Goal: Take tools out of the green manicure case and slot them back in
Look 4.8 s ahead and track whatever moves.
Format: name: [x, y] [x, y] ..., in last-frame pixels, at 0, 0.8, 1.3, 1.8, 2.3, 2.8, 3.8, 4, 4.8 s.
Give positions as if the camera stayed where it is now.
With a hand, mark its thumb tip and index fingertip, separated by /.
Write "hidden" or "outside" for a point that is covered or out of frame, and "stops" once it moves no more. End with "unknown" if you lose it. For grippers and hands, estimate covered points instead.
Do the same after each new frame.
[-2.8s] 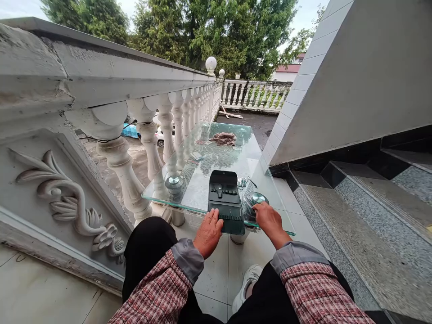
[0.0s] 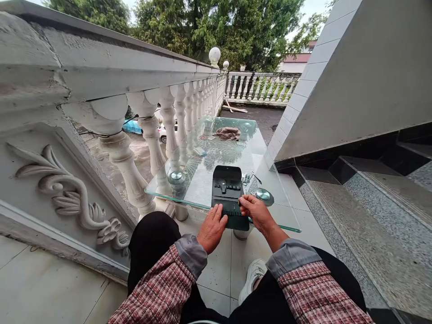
flat silver-bladed manicure tool: [244, 193] hidden hidden hidden hidden hidden [230, 201] [230, 205] [230, 211]
right hand: [238, 198]/[240, 202] [231, 203]/[231, 208] [231, 204]/[232, 209] [229, 202]/[230, 208] [232, 201]/[233, 206] [233, 204]/[234, 209] [231, 201]/[229, 197] [230, 203]/[229, 201] [265, 197]/[265, 193]

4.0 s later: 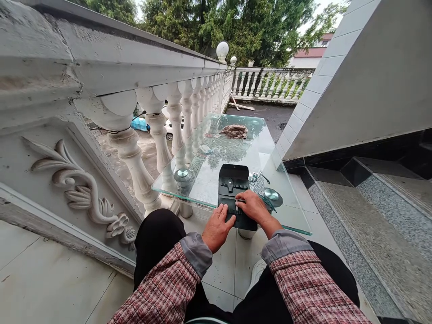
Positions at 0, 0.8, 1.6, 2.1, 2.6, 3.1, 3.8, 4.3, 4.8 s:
slim green manicure tool: hidden hidden [268, 208] [272, 208] [257, 198] [244, 198] [241, 203] [241, 208] [241, 211]
right hand: [238, 202]/[236, 200] [275, 197]/[274, 192] [266, 217]/[265, 216] [275, 223]/[267, 218] [252, 203]/[250, 196] [241, 198]/[241, 190] [240, 198]/[237, 198] [240, 201]/[237, 202] [242, 204]/[238, 201]

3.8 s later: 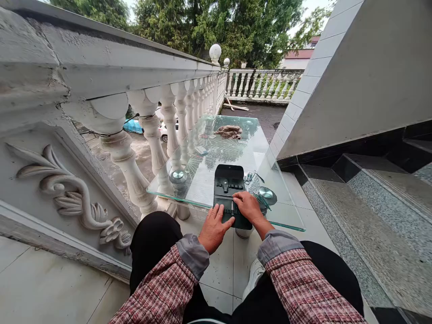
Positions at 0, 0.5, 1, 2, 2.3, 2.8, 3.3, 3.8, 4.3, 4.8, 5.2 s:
slim green manicure tool: hidden hidden hidden hidden hidden hidden hidden [257, 196] [250, 194] [248, 185] [224, 192]
left hand: [223, 226]/[234, 218] [222, 226]/[235, 218] [222, 226]/[234, 218] [222, 225]/[233, 217] [222, 225]/[233, 217] [222, 224]/[233, 216] [221, 225]/[233, 216] [213, 221]/[229, 214] [210, 221]/[226, 213] [217, 224]/[226, 212] [217, 223]/[216, 206]
right hand: [235, 198]/[232, 198] [235, 201]/[232, 202] [237, 204]/[234, 201] [244, 223]/[235, 217] [245, 225]/[237, 217] [241, 226]/[244, 224] [259, 218]/[260, 211] [266, 199]/[263, 198] [251, 192]/[252, 192] [247, 190]/[246, 187] [223, 194]/[222, 188]

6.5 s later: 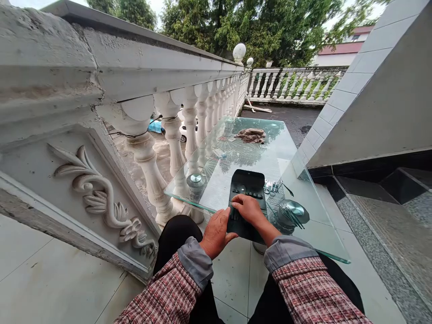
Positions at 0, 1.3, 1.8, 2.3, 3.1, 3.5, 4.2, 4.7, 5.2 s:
thin green-handled metal tool: hidden hidden hidden hidden hidden hidden [274, 213] [278, 205] [259, 202]
right hand: [234, 204]/[232, 204] [230, 204]/[230, 207] [245, 193]/[243, 188] [309, 210]/[308, 212] unknown

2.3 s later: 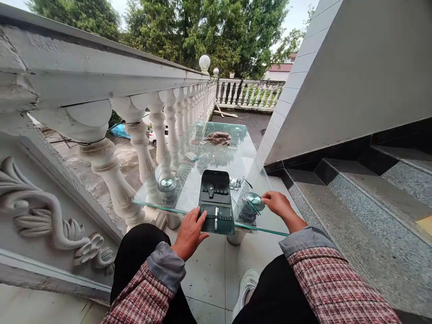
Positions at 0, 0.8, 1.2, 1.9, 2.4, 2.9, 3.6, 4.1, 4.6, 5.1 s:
thin green-handled metal tool: hidden hidden hidden [237, 208] [240, 200] [223, 200] [213, 207] [213, 212] [213, 216] [213, 218]

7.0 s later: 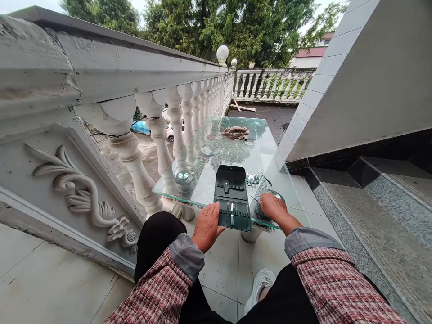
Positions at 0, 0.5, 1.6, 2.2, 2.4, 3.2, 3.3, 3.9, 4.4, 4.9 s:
thin green-handled metal tool: [259, 202] [257, 194] [235, 200] [231, 204] [231, 206] [231, 210] stops
long thin green manicure pick: hidden hidden hidden hidden hidden hidden hidden [276, 202] [280, 212] [283, 222]
right hand: [261, 201]/[260, 203] [253, 197]/[252, 186] [234, 196]/[234, 192] [232, 198]/[229, 194] [232, 196]/[230, 196] [251, 195]/[249, 193] [267, 195]/[265, 196] [284, 206]/[283, 209] [289, 219]/[286, 218] [286, 228]/[285, 227]

